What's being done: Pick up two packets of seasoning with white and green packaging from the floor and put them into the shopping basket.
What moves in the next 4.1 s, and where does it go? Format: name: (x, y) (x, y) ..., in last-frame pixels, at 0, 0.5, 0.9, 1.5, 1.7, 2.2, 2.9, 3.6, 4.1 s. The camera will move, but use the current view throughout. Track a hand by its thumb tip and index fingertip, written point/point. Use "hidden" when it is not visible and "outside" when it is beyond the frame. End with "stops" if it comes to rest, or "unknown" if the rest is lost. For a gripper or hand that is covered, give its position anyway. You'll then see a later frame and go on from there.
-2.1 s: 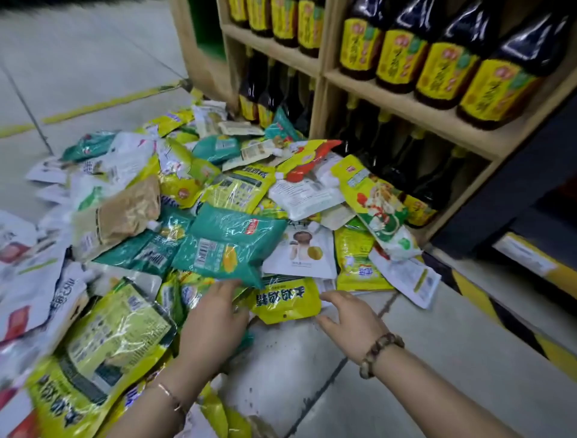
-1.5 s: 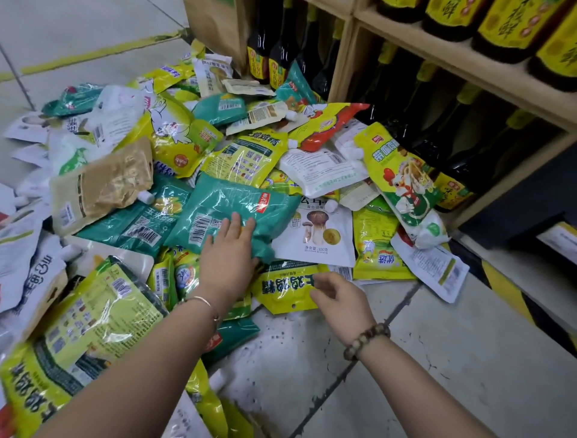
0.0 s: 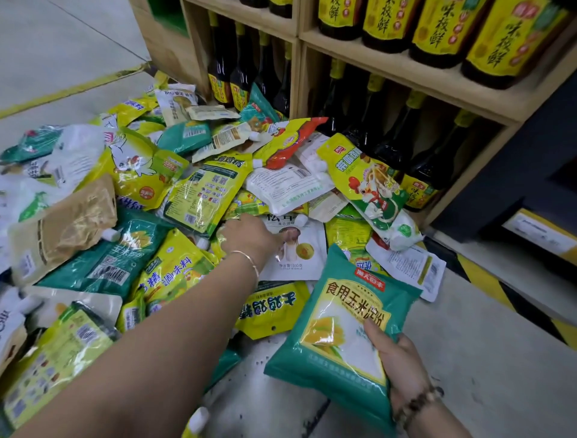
teal corn starch bag: (343, 336) (373, 347) (425, 375) (570, 330) outside hidden hidden hidden hidden
white matsutake seasoning spout pouch: (293, 247) (299, 249) (295, 252) (380, 248) (458, 225) hidden hidden outside outside
yellow chicken essence spout pouch: (362, 185) (362, 185) (362, 185) (362, 185) (436, 186) outside hidden hidden hidden
left hand: (291, 229)/(249, 231) (292, 234)/(241, 206) (277, 240)/(270, 241) (356, 251)/(367, 244) (431, 230)/(451, 219) unknown
right hand: (361, 321)/(355, 322) (391, 338)/(386, 337) (438, 361)/(434, 359) (557, 302)/(556, 299) outside unknown

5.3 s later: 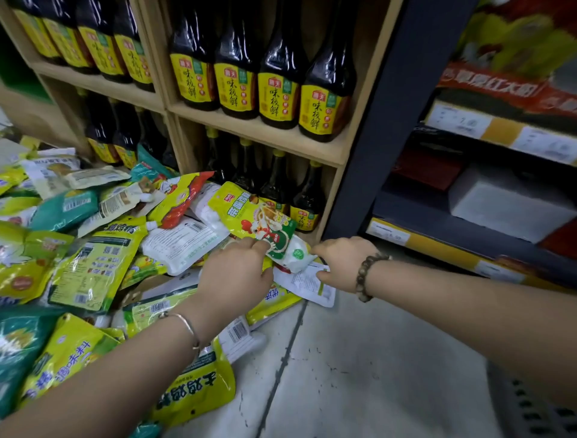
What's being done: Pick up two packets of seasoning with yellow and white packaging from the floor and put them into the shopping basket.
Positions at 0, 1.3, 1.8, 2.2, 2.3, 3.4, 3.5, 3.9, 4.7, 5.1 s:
yellow chicken essence spout pouch: hidden (240, 273) (229, 281) (229, 282) (226, 282) hidden hidden outside outside outside
white and green corn starch bag: (296, 253) (296, 253) (273, 237) (292, 248) (294, 253) outside outside outside outside outside
left hand: (273, 259)/(270, 231) (239, 279)/(245, 277) (237, 286)/(237, 284) (233, 293)/(232, 292) (229, 297)/(228, 296) outside outside outside outside outside
right hand: (315, 265)/(311, 250) (274, 276)/(268, 279) (283, 262)/(284, 235) (313, 257)/(305, 236) (316, 263)/(313, 237) unknown

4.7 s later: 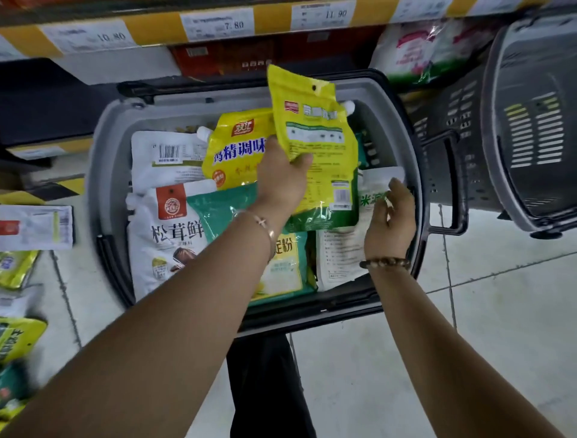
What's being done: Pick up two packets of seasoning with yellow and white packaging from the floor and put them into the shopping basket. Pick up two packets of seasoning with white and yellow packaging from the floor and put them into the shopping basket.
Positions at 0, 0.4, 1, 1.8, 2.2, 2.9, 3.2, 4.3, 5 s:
yellow chicken essence spout pouch: (314, 152) (330, 158) (340, 187) (347, 179) stops
white and green corn starch bag: (356, 235) (344, 259) stops
yellow chicken essence spout pouch: hidden hidden hidden hidden hidden (12, 417) (12, 417) (30, 423) outside
left hand: (308, 156)/(287, 141) (303, 197)/(276, 151) (297, 214)/(265, 164) outside outside outside outside outside outside
right hand: (380, 198)/(391, 177) (315, 183)/(331, 148) (324, 205)/(339, 171) outside outside (26, 435)/(34, 412) (37, 436)/(40, 434) (43, 421)/(51, 399) outside

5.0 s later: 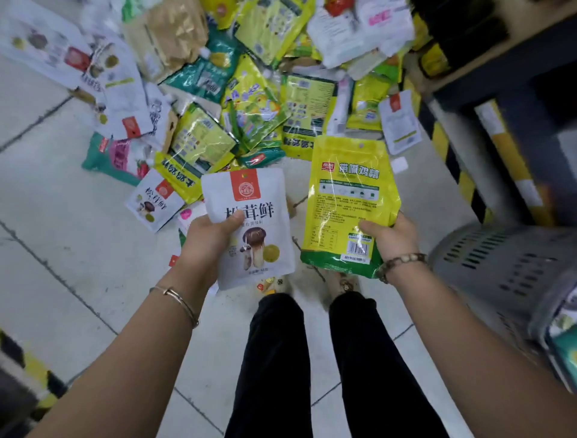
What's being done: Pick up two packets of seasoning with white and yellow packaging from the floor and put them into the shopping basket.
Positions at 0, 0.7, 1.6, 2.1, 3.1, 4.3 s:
white matsutake seasoning flat packet: (248, 228) (549, 320) outside outside outside outside
yellow chicken essence spout pouch: (352, 204) outside outside outside outside outside
left hand: (245, 213)/(249, 212) (537, 298)/(550, 305) outside outside outside (212, 268)/(196, 255)
right hand: (362, 224)/(369, 211) outside outside outside outside (289, 227)/(284, 209)

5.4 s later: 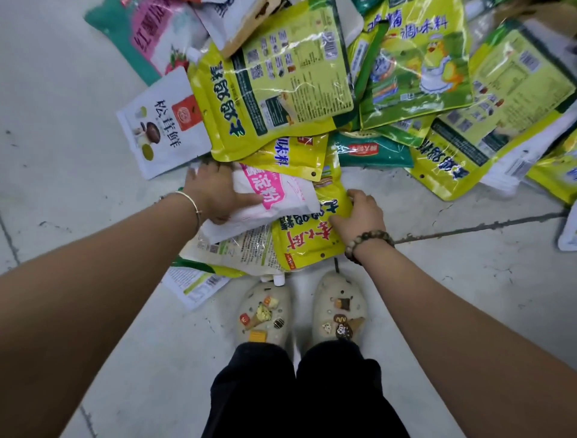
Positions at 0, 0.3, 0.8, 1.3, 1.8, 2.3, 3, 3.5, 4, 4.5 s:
white and pink sweet potato starch bag: (257, 197) (261, 200) (278, 222) (284, 263) (386, 358) hidden hidden outside outside outside
yellow chicken bouillon bag with dark green base: (311, 226) (312, 226) (332, 224) (383, 251) outside outside outside outside outside outside
left hand: (264, 198)/(228, 169) (271, 192)/(229, 170) (284, 208)/(259, 193) (284, 254)/(275, 261) (374, 355)/(386, 421) unknown
right hand: (329, 212)/(348, 189) (319, 196)/(345, 185) (348, 211)/(352, 216) (403, 269)/(416, 250) outside unknown

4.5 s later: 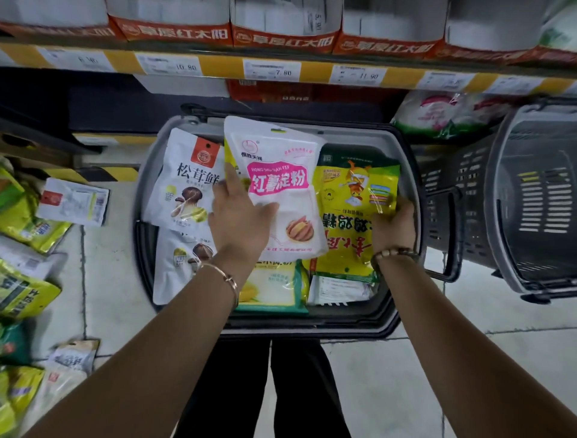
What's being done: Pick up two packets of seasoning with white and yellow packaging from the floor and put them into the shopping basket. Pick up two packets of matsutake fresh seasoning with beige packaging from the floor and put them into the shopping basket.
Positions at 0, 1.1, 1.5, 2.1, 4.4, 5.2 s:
yellow chicken bouillon bag with dark green base: (353, 212) (353, 204) (377, 198) (377, 198) hidden hidden
cream matsutake seasoning pouch with black label: (52, 393) (52, 393) (52, 393) (52, 393) (15, 402) outside
beige and white matsutake seasoning pouch: (74, 358) (74, 358) (74, 358) (74, 358) (79, 363) outside
left hand: (271, 200)/(229, 163) (311, 209)/(298, 170) (240, 235)/(216, 202) outside outside outside
right hand: (378, 216)/(390, 199) (332, 215)/(344, 186) (283, 212)/(285, 184) outside (72, 359)/(89, 358) outside

